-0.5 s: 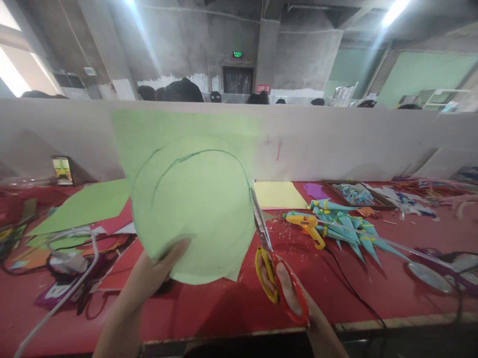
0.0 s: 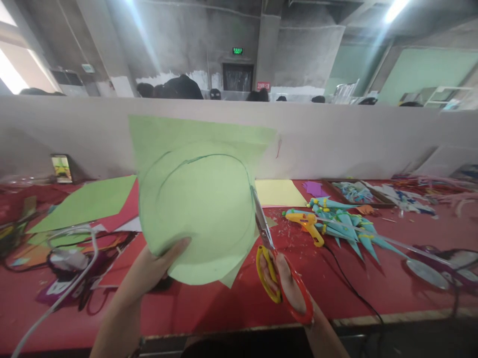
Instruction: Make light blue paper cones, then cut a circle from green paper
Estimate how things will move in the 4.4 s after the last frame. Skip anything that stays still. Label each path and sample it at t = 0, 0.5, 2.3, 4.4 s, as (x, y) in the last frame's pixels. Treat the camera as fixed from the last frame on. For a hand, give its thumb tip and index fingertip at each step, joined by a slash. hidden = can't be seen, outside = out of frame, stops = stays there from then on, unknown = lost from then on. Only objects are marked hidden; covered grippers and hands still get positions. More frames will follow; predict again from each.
light green paper circle: (197, 209) (204, 206) (207, 209) (199, 220)
left hand: (189, 239)/(185, 235) (187, 232)/(185, 236) (180, 233)/(181, 249) (168, 233)/(163, 243)
right hand: (275, 251)/(265, 271) (263, 259)/(255, 251) (275, 250)/(260, 273) (276, 257)/(274, 274)

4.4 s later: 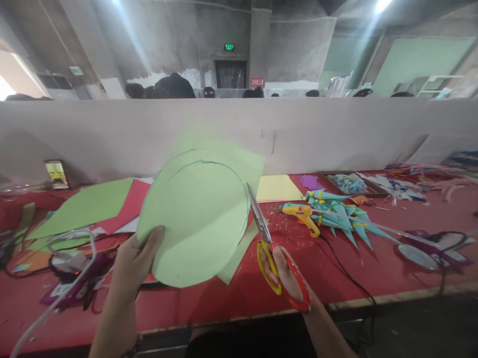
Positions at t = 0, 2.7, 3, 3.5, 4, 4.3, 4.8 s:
light green paper circle: (196, 217) hidden hidden (194, 214) (198, 217) (201, 214) (239, 207)

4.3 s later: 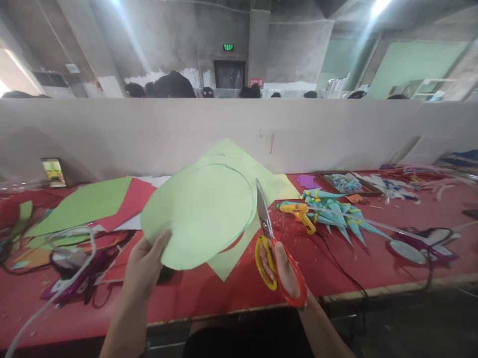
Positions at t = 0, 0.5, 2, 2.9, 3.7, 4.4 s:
light green paper circle: (200, 211) (238, 205) (201, 197) (193, 198) (184, 188) (183, 192)
left hand: (170, 229)/(171, 225) (220, 229)/(227, 230) (211, 232)/(205, 256) (203, 233)/(193, 259) (182, 221)/(183, 239) (180, 226)/(176, 247)
right hand: (275, 240)/(264, 259) (267, 245)/(257, 262) (279, 239)/(269, 258) (279, 238)/(264, 255) (273, 240)/(260, 250) (272, 234)/(260, 252)

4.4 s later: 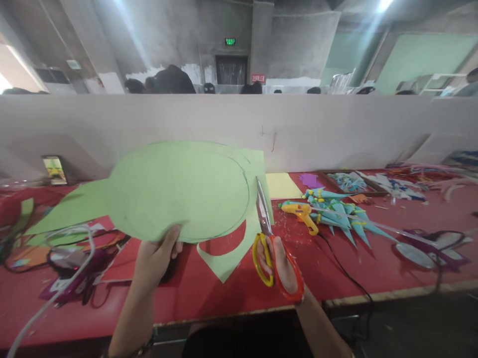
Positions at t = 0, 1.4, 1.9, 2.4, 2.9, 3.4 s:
light green paper circle: (181, 192) (177, 197) (187, 200) (170, 184) (166, 186) (171, 182)
left hand: (178, 227)/(175, 248) (204, 229)/(196, 256) (203, 231)/(189, 258) (194, 224)/(184, 251) (193, 227)/(179, 256) (192, 227)/(179, 255)

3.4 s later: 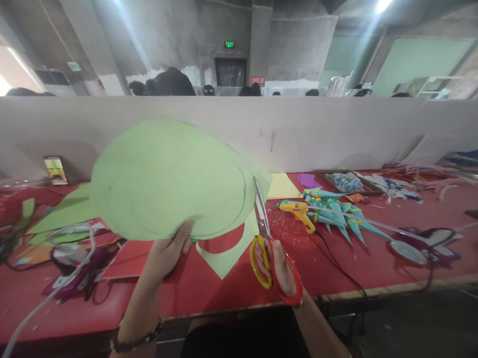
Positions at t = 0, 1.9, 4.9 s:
light green paper circle: (172, 181) (182, 185) (157, 187)
red and yellow scissors: (268, 240) (268, 241) (281, 244)
left hand: (192, 224)/(179, 251) (174, 222)/(167, 248) (154, 224)/(143, 253)
right hand: (272, 239)/(262, 259) (271, 244)/(259, 255) (275, 246)/(278, 258)

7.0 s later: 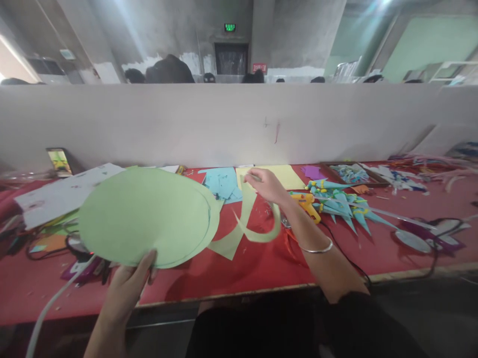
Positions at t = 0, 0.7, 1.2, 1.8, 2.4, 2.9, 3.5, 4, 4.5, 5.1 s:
light green paper circle: hidden (235, 193) (254, 214) stops
light green paper offcut strip: (240, 225) (286, 261) (290, 290) (237, 317) (224, 319) (227, 204) (233, 191) (220, 216) stops
light green paper offcut strip: hidden (395, 314) (365, 294) (347, 296) (352, 292) (308, 257) (287, 253) (283, 264) (281, 253) (259, 249)
right hand: (245, 176)/(244, 184) (358, 286)/(331, 298) (289, 244)/(280, 250) (280, 226)/(284, 235) (310, 225)/(310, 237) (287, 208)/(283, 220) (275, 208)/(272, 216) (257, 222)/(256, 225) (257, 211)/(258, 217) (226, 199)/(224, 205)

